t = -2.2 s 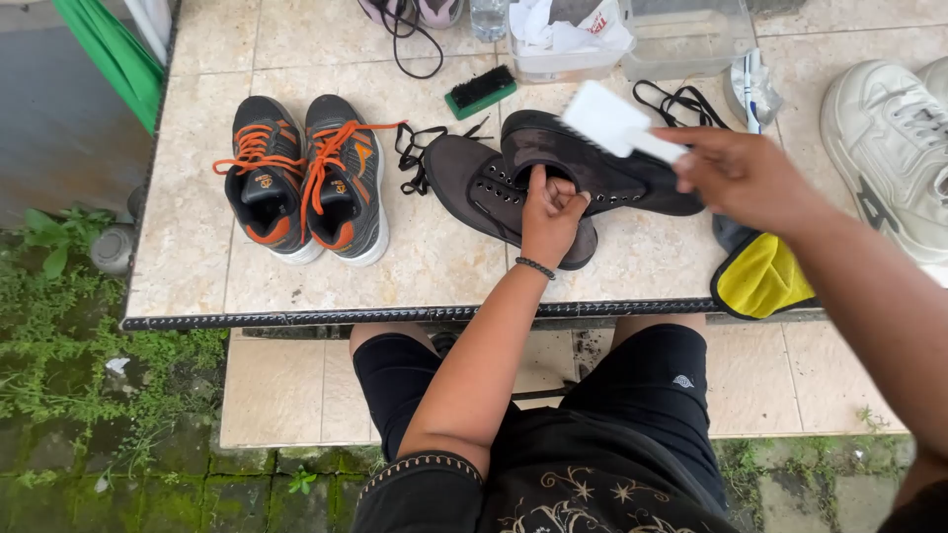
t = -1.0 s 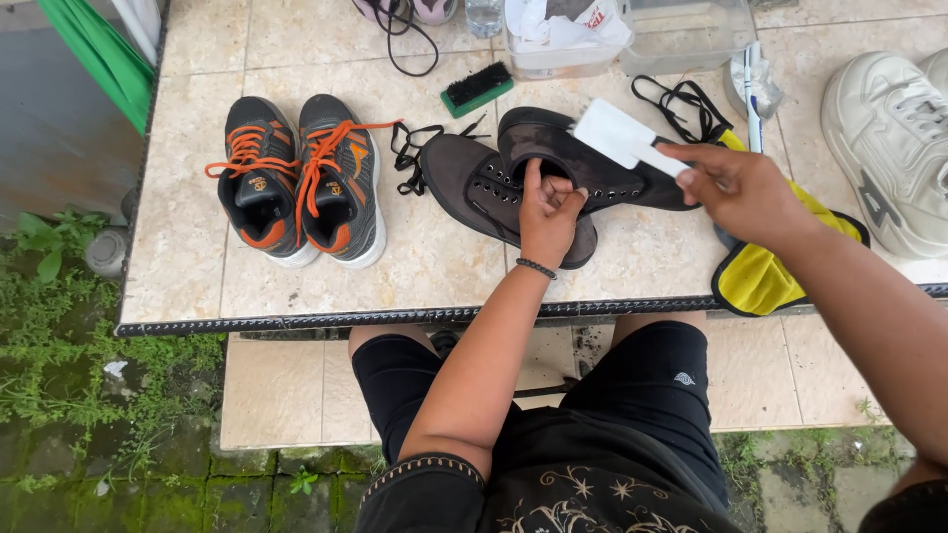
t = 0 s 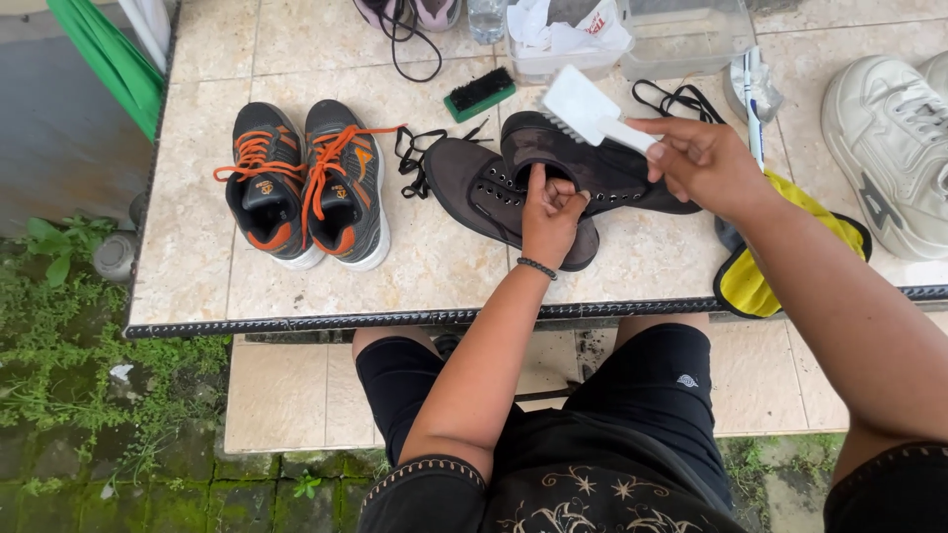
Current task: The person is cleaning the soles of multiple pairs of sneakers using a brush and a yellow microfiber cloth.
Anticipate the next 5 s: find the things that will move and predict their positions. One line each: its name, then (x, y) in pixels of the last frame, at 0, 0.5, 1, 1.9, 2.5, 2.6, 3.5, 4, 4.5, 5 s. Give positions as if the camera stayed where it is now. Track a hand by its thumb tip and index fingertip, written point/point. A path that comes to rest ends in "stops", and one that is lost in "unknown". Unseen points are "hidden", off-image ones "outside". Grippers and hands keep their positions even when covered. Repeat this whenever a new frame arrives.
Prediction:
white long-handled scrub brush: (604, 123) (736, 169) (580, 126) (598, 160) (659, 170) (677, 161) (627, 190) (644, 186) (696, 39) (670, 40)
left hand: (581, 194)/(537, 159) (584, 191)/(538, 156) (584, 191)/(541, 154) (579, 194)/(534, 160) (582, 193)/(543, 155) (583, 192)/(541, 158) (574, 190)/(556, 162) (592, 200)/(568, 161) (589, 195)/(582, 167) (589, 196)/(579, 178)
right hand: (653, 150)/(632, 124) (795, 210)/(775, 177) (625, 165)/(607, 130) (643, 196)/(622, 164) (707, 209)/(687, 197) (719, 205)/(702, 172) (659, 237)/(656, 202) (676, 237)/(672, 203) (704, 74)/(715, 41) (680, 66)/(681, 39)

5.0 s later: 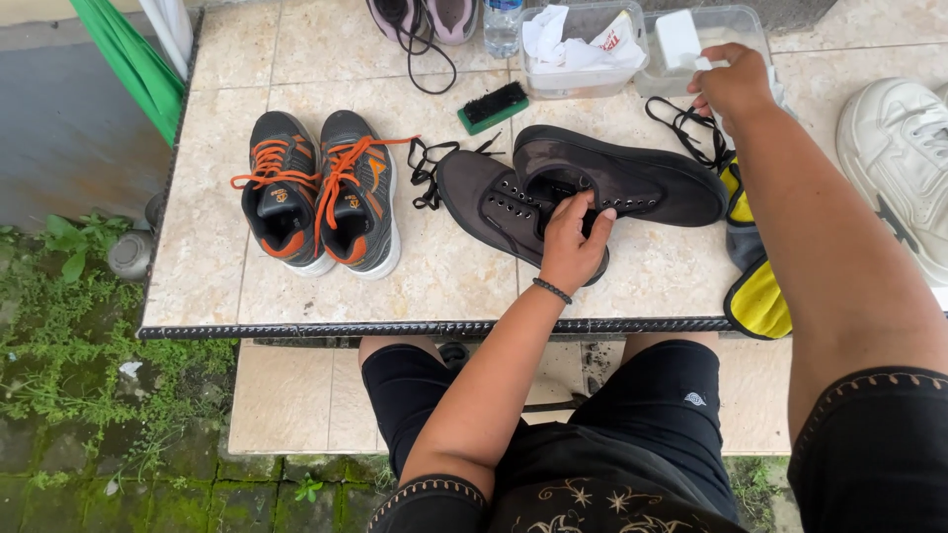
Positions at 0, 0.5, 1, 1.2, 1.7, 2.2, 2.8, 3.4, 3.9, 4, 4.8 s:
white long-handled scrub brush: (693, 58) (748, 15) (720, 125) (647, 206) (693, 212) (678, 208) (692, 207) (631, 208) (630, 210) (638, 211) (684, 221)
left hand: (608, 213)/(598, 194) (599, 211)/(595, 196) (597, 205)/(599, 198) (599, 201)/(604, 196) (596, 201)/(603, 202) (597, 202)/(600, 200) (596, 201)/(601, 198) (599, 201)/(606, 199) (604, 213)/(605, 190) (606, 212)/(605, 189) (608, 205)/(604, 174)
right hand: (703, 83)/(705, 57) (747, 38)/(756, 22) (732, 202)/(738, 178) (660, 257)/(661, 250) (693, 260)/(696, 257) (680, 255)/(685, 255) (692, 256)/(696, 254) (643, 253)/(648, 250) (644, 255)/(647, 251) (652, 256)/(654, 252) (688, 266)/(690, 264)

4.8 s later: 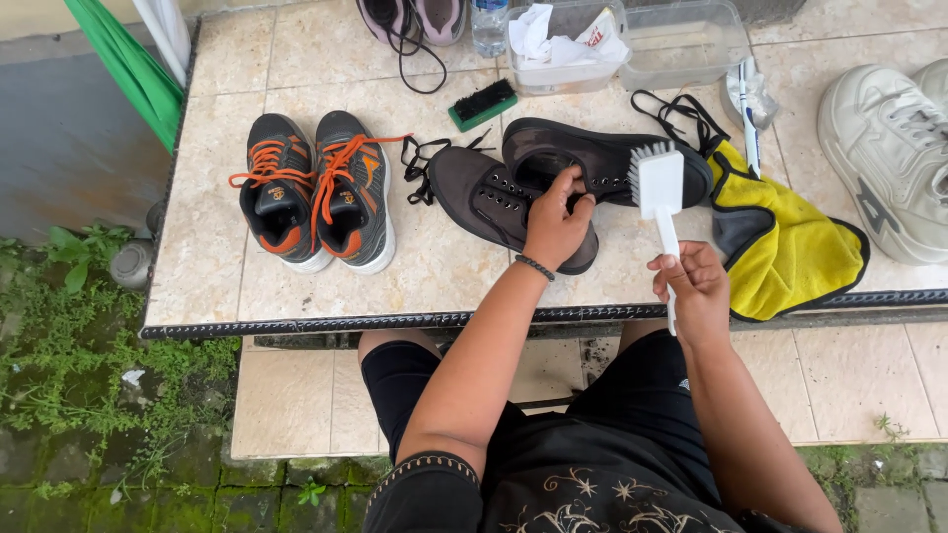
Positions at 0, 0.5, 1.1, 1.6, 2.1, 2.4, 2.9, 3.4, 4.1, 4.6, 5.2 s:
white long-handled scrub brush: (662, 209) (631, 195) (613, 187) (614, 185) (604, 168) (636, 176) (651, 176) (628, 174) (623, 184) (611, 170) (619, 172)
right hand: (668, 253)/(670, 250) (641, 246)/(642, 231) (626, 237)/(627, 220) (640, 229)/(636, 197) (633, 211)/(627, 177) (667, 218)/(660, 186) (704, 206)/(676, 178) (677, 203)/(651, 178) (668, 222)/(647, 191) (645, 214)/(633, 180) (642, 220)/(639, 186)

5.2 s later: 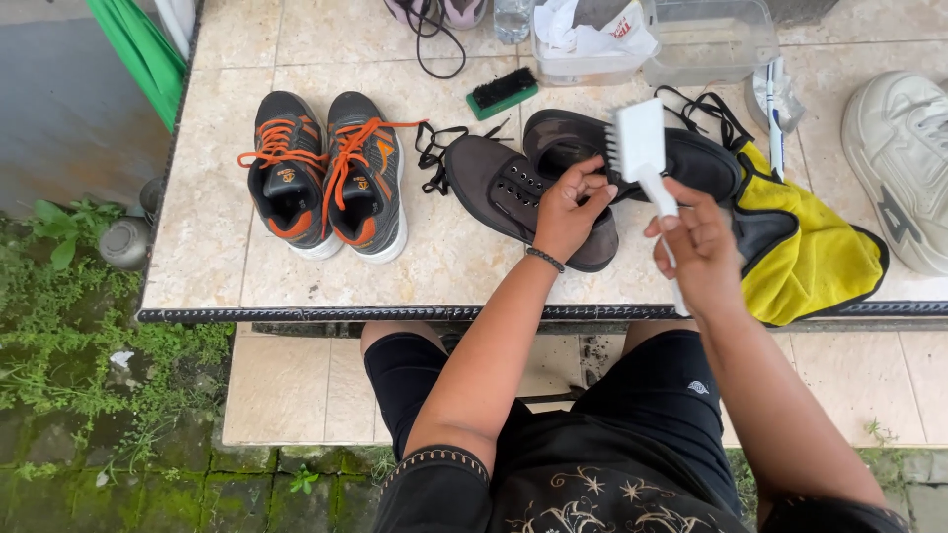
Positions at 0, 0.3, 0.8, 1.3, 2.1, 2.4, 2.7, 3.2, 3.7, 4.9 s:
white long-handled scrub brush: (646, 170) (655, 198) (647, 202) (640, 197) (660, 186) (644, 206) (653, 181) (660, 185) (666, 191) (661, 171)
right hand: (668, 220)/(667, 185) (682, 247)/(678, 211) (663, 262)/(664, 215) (650, 260)/(658, 213) (666, 247)/(675, 200) (657, 266)/(661, 221) (660, 245)/(667, 197) (668, 249)/(675, 201) (673, 254)/(680, 207) (670, 234)/(678, 183)

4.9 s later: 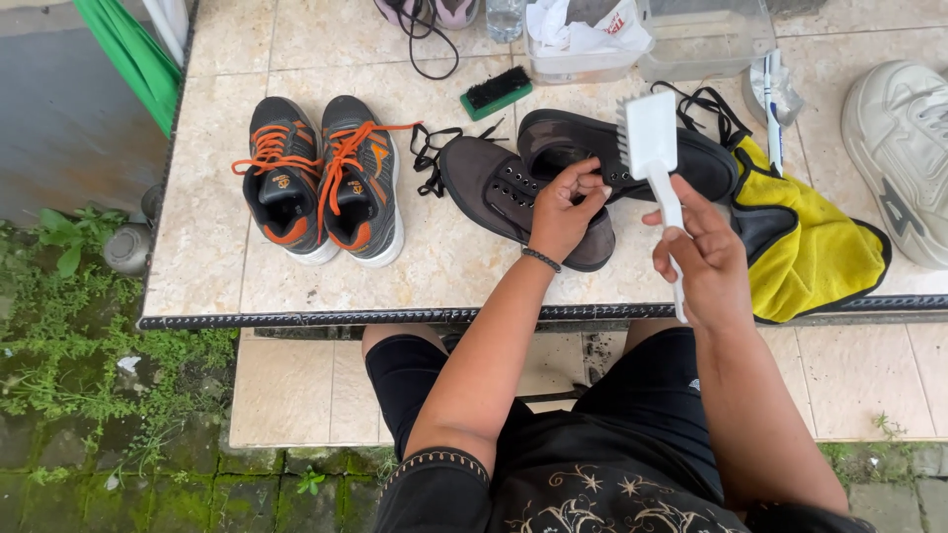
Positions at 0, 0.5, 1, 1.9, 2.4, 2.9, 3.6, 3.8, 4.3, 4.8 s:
white long-handled scrub brush: (656, 169) (655, 185) (647, 194) (638, 199) (636, 198) (649, 196) (647, 206) (685, 207) (686, 206) (711, 197)
left hand: (605, 191)/(599, 161) (606, 190)/(599, 158) (604, 190)/(596, 159) (605, 193)/(597, 157) (605, 193)/(598, 158) (603, 182)/(604, 168) (600, 179)/(601, 170) (600, 180)/(601, 170) (600, 179)/(600, 168) (621, 159)/(617, 151)
right hand: (667, 233)/(674, 181) (673, 245)/(674, 196) (663, 254)/(664, 207) (651, 259)/(654, 214) (651, 259)/(654, 215) (658, 259)/(664, 212) (658, 265)/(663, 224) (690, 264)/(700, 223) (690, 262)/(700, 222) (703, 253)/(721, 215)

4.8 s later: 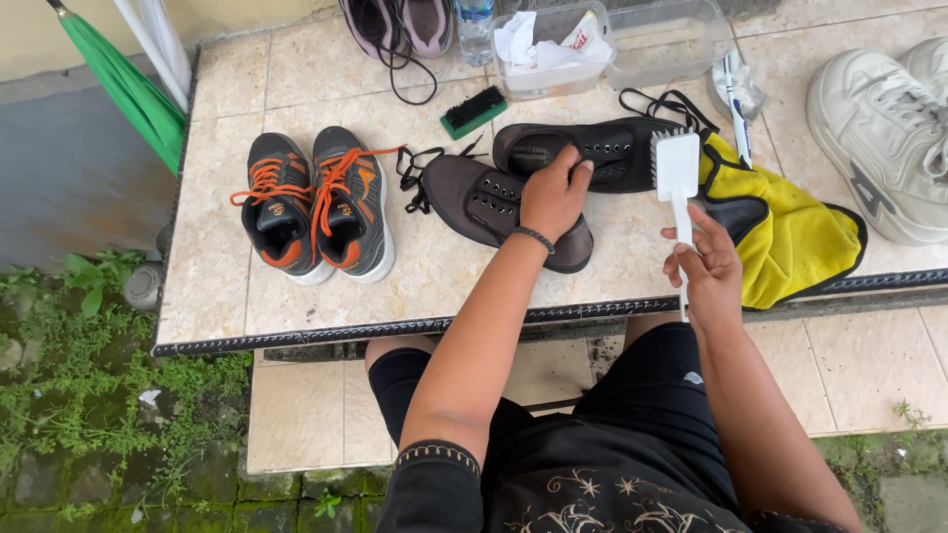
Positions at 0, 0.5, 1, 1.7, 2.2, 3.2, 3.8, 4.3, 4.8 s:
white long-handled scrub brush: (678, 192) (658, 188) (637, 186) (623, 183) (614, 184) (618, 173) (605, 170) stops
left hand: (589, 163)/(586, 156) (575, 177)/(564, 150) (569, 171)/(560, 154) (578, 185)/(577, 155) (580, 193)/(568, 144) (583, 189)/(576, 167) (581, 179)/(569, 153) (581, 180)/(575, 155) (580, 180)/(579, 154)
right hand: (677, 247)/(690, 209) (664, 238)/(669, 201) (651, 234)/(650, 199) (635, 229)/(638, 200) (628, 228)/(631, 203) (629, 218)/(634, 194) (618, 211)/(618, 190) stops

